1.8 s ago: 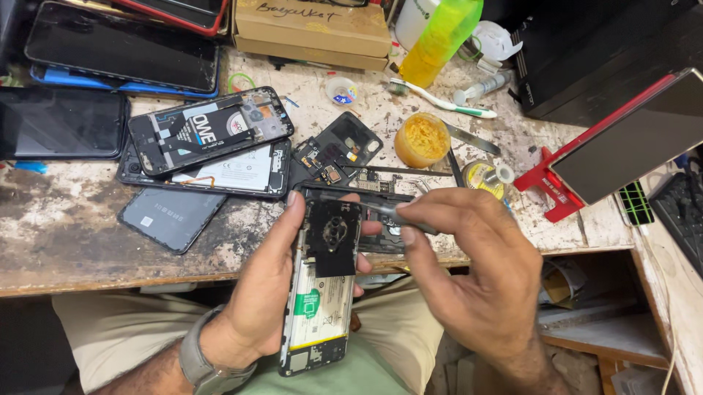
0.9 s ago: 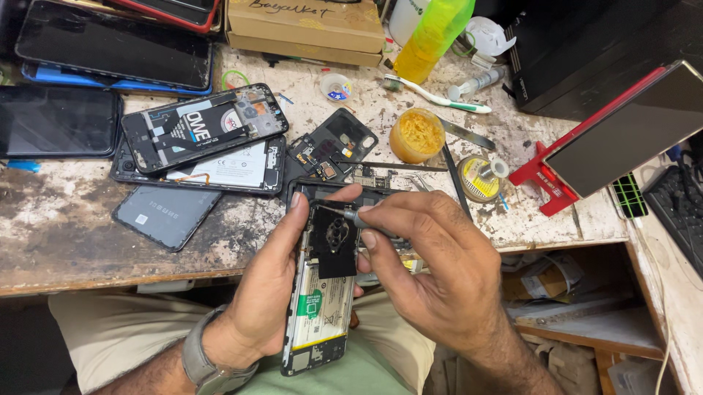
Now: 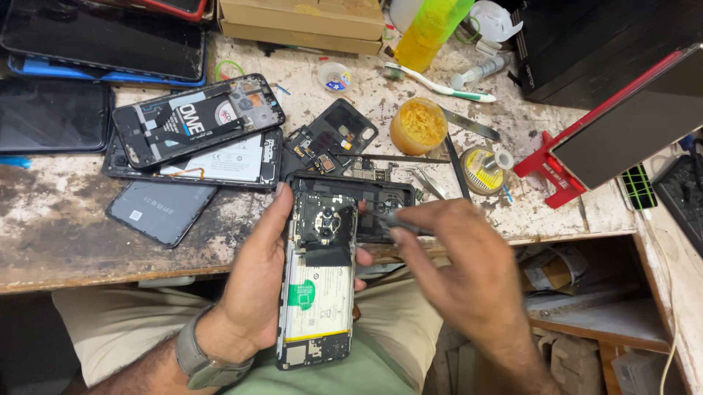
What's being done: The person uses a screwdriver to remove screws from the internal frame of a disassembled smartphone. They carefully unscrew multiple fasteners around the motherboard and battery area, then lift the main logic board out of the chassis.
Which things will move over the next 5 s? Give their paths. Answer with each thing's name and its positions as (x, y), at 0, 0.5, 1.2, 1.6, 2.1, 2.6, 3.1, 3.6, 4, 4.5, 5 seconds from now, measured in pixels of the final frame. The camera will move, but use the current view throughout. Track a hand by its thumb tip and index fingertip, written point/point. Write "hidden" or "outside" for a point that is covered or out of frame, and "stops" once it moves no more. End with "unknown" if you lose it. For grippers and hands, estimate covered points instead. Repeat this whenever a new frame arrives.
opened smartphone chassis: (319, 280) (320, 278) (315, 276) (314, 277) (292, 305) (286, 290) (292, 271) (292, 269) (284, 256) stops
silver precision screwdriver: (400, 224) (452, 211) (392, 258) (429, 222) (375, 153) (388, 200) (359, 256) (367, 248) (372, 260) (353, 256) (353, 249)
black motherboard cover with camera ring: (326, 225) (328, 223) (331, 227) (373, 205) (345, 142) stops
white phone battery with green tab: (319, 297) (320, 297) (315, 296) (314, 295) (291, 325) (284, 313) (292, 291) (291, 290) (286, 278) stops
left hand: (281, 188)/(361, 207) (281, 185)/(364, 206) (279, 186)/(359, 207) (276, 186)/(362, 217) (245, 215)/(336, 233) (225, 227)/(326, 240) (233, 219)/(324, 231) (240, 218)/(325, 230) (214, 212)/(311, 201) (223, 220)/(318, 210) (220, 214)/(317, 209)
right hand: (400, 238)/(406, 216) (394, 238)/(403, 206) (361, 242)/(363, 233) (396, 198)/(397, 195) (378, 159)/(375, 135) (353, 192)/(358, 176) (324, 251)/(327, 234) (327, 250)/(332, 238) (322, 257)/(340, 238) (330, 246)/(338, 241) (329, 243)/(339, 245)

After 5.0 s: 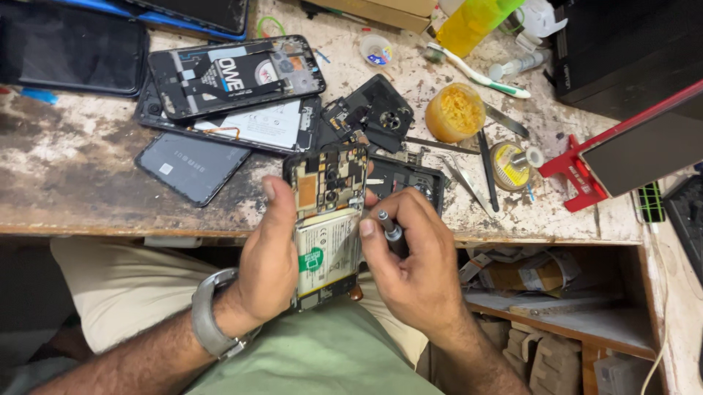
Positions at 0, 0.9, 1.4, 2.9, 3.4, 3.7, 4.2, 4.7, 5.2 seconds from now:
opened smartphone chassis: (327, 228) (321, 213) (301, 194) (285, 178) (296, 182) (299, 181) (294, 180) stops
silver precision screwdriver: (391, 230) (373, 269) (346, 293) (575, 217) (557, 210) (545, 217) (534, 225) (522, 220) (515, 227)
white phone battery with green tab: (327, 252) (330, 228) (322, 230) (539, 211) (519, 204) (510, 202) (505, 200) (497, 194) (497, 198)
left hand: (267, 179)/(359, 185) (251, 181)/(345, 161) (223, 165)/(320, 133) (160, 123)/(305, 97) (186, 118)/(322, 102) (193, 109)/(329, 103) (186, 103)/(330, 106) stops
right hand: (367, 222)/(377, 224) (334, 256)/(351, 248) (310, 281)/(313, 242) (531, 208)/(564, 173) (510, 204)/(542, 163) (507, 207)/(534, 175) (496, 205)/(512, 185) (486, 205)/(498, 183) (479, 212)/(490, 188)

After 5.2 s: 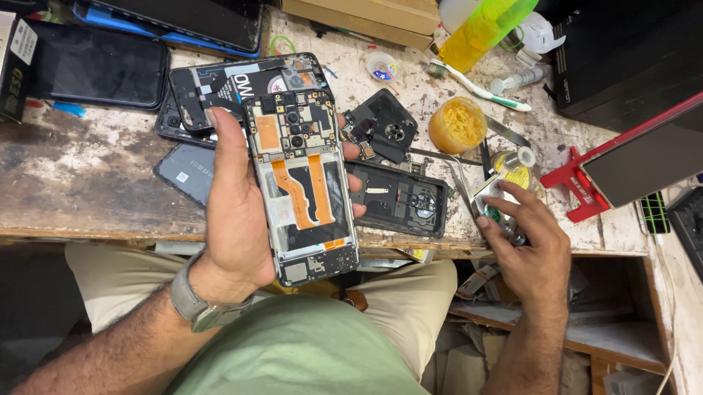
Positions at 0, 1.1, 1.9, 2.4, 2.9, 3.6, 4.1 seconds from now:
opened smartphone chassis: (302, 188) (309, 190) (316, 185) (287, 162) (293, 169) (291, 173) (294, 175)
silver precision screwdriver: (516, 236) (526, 240) (407, 334) (360, 314) (359, 310) (366, 293) (367, 286)
left hand: (210, 115)/(337, 120) (220, 124)/(340, 126) (210, 145)/(330, 116) (164, 165)/(291, 96) (176, 167)/(295, 102) (181, 174)/(295, 108) (173, 195)/(294, 108)
right hand: (481, 221)/(491, 197) (493, 219)/(514, 195) (364, 327)/(365, 259) (305, 319)/(316, 235) (304, 317)/(317, 232) (313, 312)/(304, 248) (317, 269)/(324, 245)

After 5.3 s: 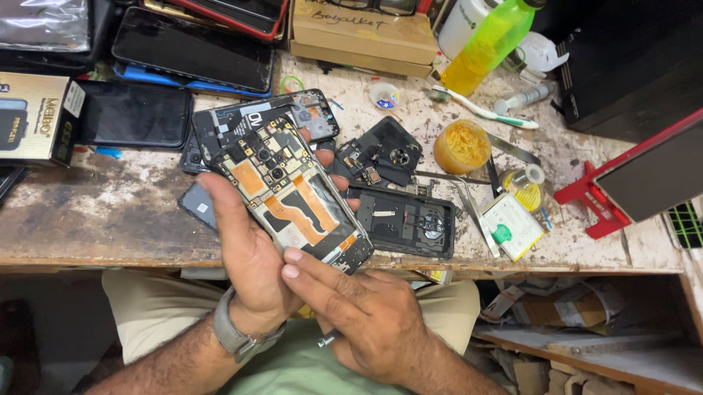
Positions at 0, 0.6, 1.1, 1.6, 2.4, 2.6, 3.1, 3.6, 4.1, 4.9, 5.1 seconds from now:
opened smartphone chassis: (293, 197) (296, 215) (291, 199) (346, 161) (349, 168) (349, 167) (348, 166) (350, 167) (353, 169) (386, 218) (383, 210)
silver precision screwdriver: (331, 338) (473, 301) (499, 278) (475, 249) (438, 248) (437, 247) (439, 236) (439, 233) (436, 243) (451, 253) (472, 259)
left hand: (203, 178)/(301, 138) (307, 214)/(316, 156) (231, 158)/(315, 147) (287, 96)/(377, 113) (300, 102)/(378, 126) (299, 103)/(381, 131) (300, 105)/(379, 132) (302, 104)/(380, 130) (308, 105)/(384, 134) (374, 154)/(415, 180) (361, 140)/(410, 172)
right hand: (330, 319)/(294, 273) (426, 276)/(425, 259) (544, 258)/(496, 270) (465, 255)/(503, 233) (429, 253)/(453, 244) (427, 253)/(450, 244) (427, 244)/(441, 210) (431, 241)/(448, 213) (432, 250)/(442, 233) (444, 260)/(453, 240) (461, 269)/(476, 251)

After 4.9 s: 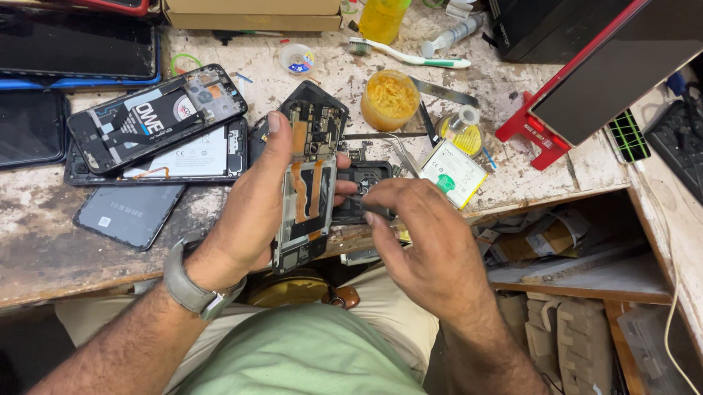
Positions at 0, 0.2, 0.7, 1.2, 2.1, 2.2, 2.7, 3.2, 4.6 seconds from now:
opened smartphone chassis: (306, 188) (299, 180) (251, 160) (237, 152) (244, 151) (244, 147) (243, 140) (237, 145) (239, 135)
silver precision screwdriver: (377, 211) (397, 212) (371, 237) (367, 230) (365, 215) (365, 216) (366, 212) (362, 217) (347, 226)
left hand: (269, 120)/(335, 141) (245, 106)/(326, 134) (143, 96)/(282, 107) (128, 97)/(270, 101) (140, 90)/(272, 98) (141, 87)/(272, 94) (141, 75)/(277, 88) (131, 82)/(264, 91) (130, 83)/(263, 78)
right hand: (373, 219)/(374, 197) (390, 225)/(398, 203) (367, 242)/(379, 228) (360, 235)/(369, 222) (354, 232)/(369, 189) (357, 224)/(369, 187) (365, 219)/(371, 199) (364, 228)/(369, 211) (336, 230)/(348, 214)

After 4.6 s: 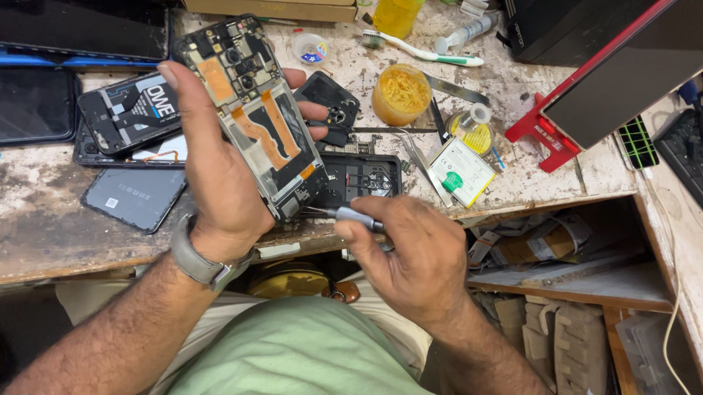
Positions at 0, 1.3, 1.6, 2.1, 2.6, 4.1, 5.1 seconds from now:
opened smartphone chassis: (253, 121) (261, 106) (258, 102) (252, 106) (255, 106) (264, 106) (293, 189)
silver precision screwdriver: (356, 218) (355, 198) (353, 195) (340, 210) (332, 200) (338, 194) (369, 192)
left hand: (147, 62)/(279, 65) (173, 33)/(288, 51) (168, 32)/(285, 51) (153, 36)/(275, 49) (158, 37)/(281, 54) (170, 36)/(284, 50) (236, 107)/(323, 133)
right hand: (344, 222)/(358, 206) (354, 201)/(360, 180) (356, 210)/(357, 195) (341, 223)/(349, 207) (333, 213)/(340, 199) (343, 201)/(344, 172) (367, 205)/(370, 187)

